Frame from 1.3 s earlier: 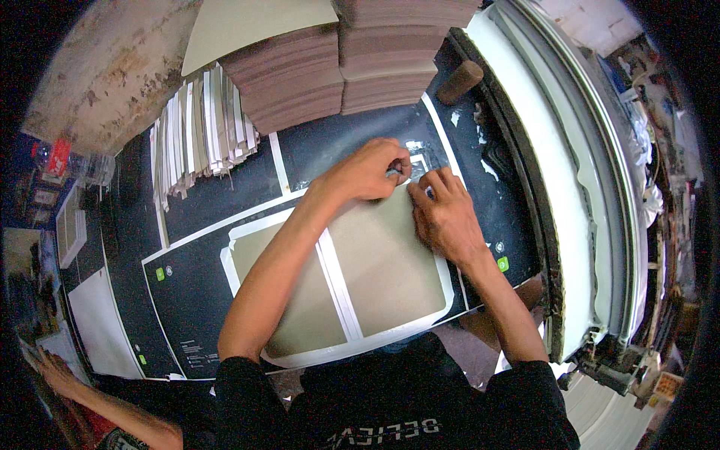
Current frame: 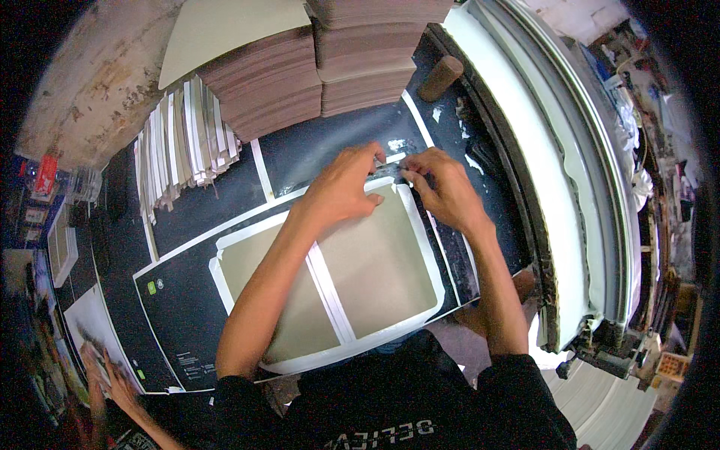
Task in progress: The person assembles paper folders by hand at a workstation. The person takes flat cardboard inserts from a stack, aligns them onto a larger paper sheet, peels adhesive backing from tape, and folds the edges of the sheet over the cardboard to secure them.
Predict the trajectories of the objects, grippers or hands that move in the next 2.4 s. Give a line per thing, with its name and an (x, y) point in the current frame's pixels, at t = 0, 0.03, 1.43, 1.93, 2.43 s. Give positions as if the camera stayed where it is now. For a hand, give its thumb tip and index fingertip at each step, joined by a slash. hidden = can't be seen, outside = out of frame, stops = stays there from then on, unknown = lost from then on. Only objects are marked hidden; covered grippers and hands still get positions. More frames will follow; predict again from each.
small strip of clear tape: (391, 166) (395, 166) (436, 193) (434, 194) (388, 168)
left hand: (379, 197)/(380, 162) (379, 196)/(382, 160) (364, 213)/(393, 185) (362, 216)/(389, 187) (374, 202)/(371, 171)
right hand: (413, 175)/(410, 155) (415, 174)/(414, 148) (434, 196)/(466, 168) (434, 201)/(453, 173) (411, 185)/(406, 171)

